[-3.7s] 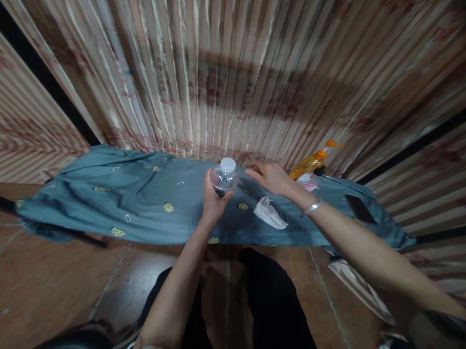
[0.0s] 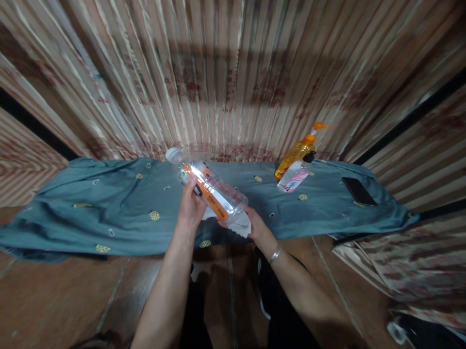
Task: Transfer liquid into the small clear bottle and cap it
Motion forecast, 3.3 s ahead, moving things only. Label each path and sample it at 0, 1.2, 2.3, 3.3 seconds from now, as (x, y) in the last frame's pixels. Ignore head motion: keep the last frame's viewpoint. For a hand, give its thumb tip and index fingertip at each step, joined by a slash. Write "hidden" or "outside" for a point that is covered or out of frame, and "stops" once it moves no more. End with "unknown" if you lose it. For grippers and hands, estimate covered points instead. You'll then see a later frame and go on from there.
clear plastic bottle with white cap and orange label: (209, 188) (195, 184) (198, 182) (206, 184)
white tissue: (237, 224) (300, 199) (236, 207) (248, 207)
left hand: (196, 176)/(196, 173) (210, 192)/(183, 172) (203, 183)/(196, 178) (219, 191)/(193, 174)
right hand: (231, 200)/(222, 206) (288, 197)/(282, 200) (243, 215)/(232, 211) (260, 214)/(257, 201)

